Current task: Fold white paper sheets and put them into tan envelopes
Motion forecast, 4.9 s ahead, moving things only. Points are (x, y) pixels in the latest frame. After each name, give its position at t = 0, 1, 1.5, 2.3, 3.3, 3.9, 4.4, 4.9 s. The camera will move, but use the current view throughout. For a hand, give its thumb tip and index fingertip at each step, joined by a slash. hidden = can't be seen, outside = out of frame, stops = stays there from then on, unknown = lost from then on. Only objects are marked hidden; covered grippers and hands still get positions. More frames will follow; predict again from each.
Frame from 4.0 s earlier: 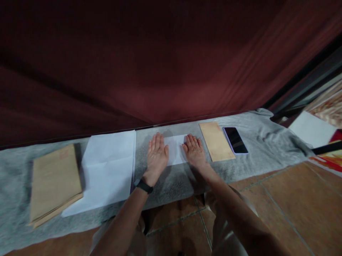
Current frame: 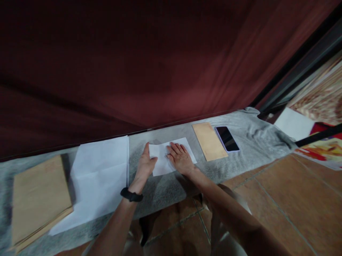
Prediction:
right hand: (168, 156)/(167, 147) (178, 148)/(176, 141) (181, 146)/(180, 139) (170, 152)/(168, 145) (176, 149)/(175, 142) (179, 149)/(178, 141) (170, 152)/(170, 145) (173, 152)/(172, 144)

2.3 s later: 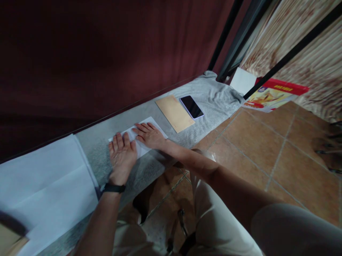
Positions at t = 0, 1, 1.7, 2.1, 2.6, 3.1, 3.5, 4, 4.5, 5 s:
left hand: (133, 143)/(126, 134) (138, 141)/(131, 131) (139, 142)/(132, 131) (143, 145)/(141, 134) (136, 144)/(132, 133) (152, 148)/(158, 134) (162, 158)/(176, 150) (155, 154)/(164, 142) (143, 144)/(138, 133) (143, 140)/(136, 129)
right hand: (136, 138)/(133, 131) (143, 133)/(140, 126) (146, 131)/(143, 124) (137, 138)/(134, 130) (140, 137)/(137, 129) (142, 136)/(138, 129) (142, 136)/(137, 128) (144, 135)/(138, 129) (144, 128)/(138, 126) (152, 116)/(146, 114)

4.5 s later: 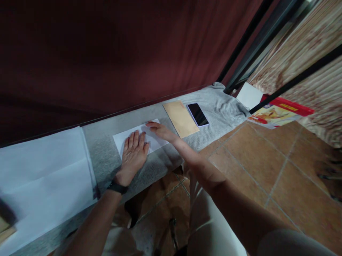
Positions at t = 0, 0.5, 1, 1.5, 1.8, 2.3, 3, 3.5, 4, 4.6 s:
left hand: (147, 145)/(143, 133) (148, 141)/(142, 130) (148, 141)/(141, 129) (144, 142)/(140, 130) (142, 143)/(140, 132) (138, 145)/(132, 133) (144, 146)/(142, 135) (141, 146)/(137, 135) (138, 147)/(137, 135) (149, 151)/(147, 139)
right hand: (150, 129)/(144, 126) (159, 119)/(154, 116) (158, 118)/(153, 116) (142, 138)/(137, 132) (142, 141)/(138, 132) (146, 140)/(143, 131) (147, 140)/(143, 131) (150, 136)/(148, 126) (146, 141)/(142, 132) (150, 138)/(147, 129)

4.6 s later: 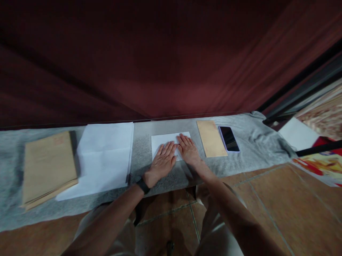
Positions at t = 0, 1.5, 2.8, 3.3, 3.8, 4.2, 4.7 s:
folded white paper sheet: (172, 146) (174, 147) (174, 142) (170, 141) (167, 154) stops
left hand: (175, 158)/(176, 146) (167, 149)/(165, 139) (171, 153)/(168, 141) (151, 136)/(151, 126) (172, 156)/(173, 145) (173, 154)/(173, 143) (166, 153)/(161, 141)
right hand: (179, 146)/(178, 138) (183, 145)/(184, 136) (190, 137)/(190, 142) (177, 155)/(170, 152) (168, 167)/(167, 166) (175, 151)/(173, 141) (179, 147)/(179, 138)

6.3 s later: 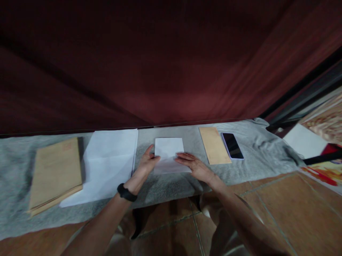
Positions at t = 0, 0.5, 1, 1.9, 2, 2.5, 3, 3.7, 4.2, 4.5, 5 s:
left hand: (159, 157)/(153, 146) (171, 181)/(174, 168) (162, 166)/(163, 166) (159, 158)/(158, 162) (158, 157)/(158, 162) (158, 155)/(157, 158) (158, 154)/(157, 158) (157, 153)/(155, 154) (157, 152)/(154, 152) stops
right hand: (186, 169)/(175, 161) (186, 169)/(178, 166) (184, 161)/(181, 162) (182, 152)/(184, 154) (182, 151)/(184, 153) (181, 149)/(184, 150) (181, 149)/(184, 151) (181, 148)/(184, 148) (169, 155)/(170, 146) stops

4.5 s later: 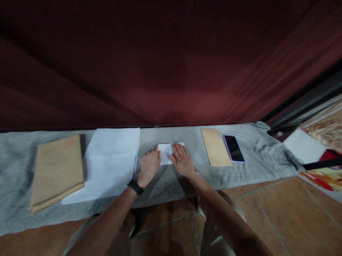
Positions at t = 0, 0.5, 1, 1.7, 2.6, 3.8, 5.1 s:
left hand: (158, 152)/(156, 151) (160, 152)/(157, 149) (172, 160)/(168, 149) (166, 159)/(162, 148) (178, 160)/(175, 147) (168, 159)/(165, 148) (173, 158)/(172, 147)
right hand: (170, 156)/(173, 146) (170, 156)/(172, 146) (174, 155)/(173, 146) (182, 153)/(183, 143) (175, 160)/(172, 150) (179, 157)/(177, 147) (179, 159)/(180, 148)

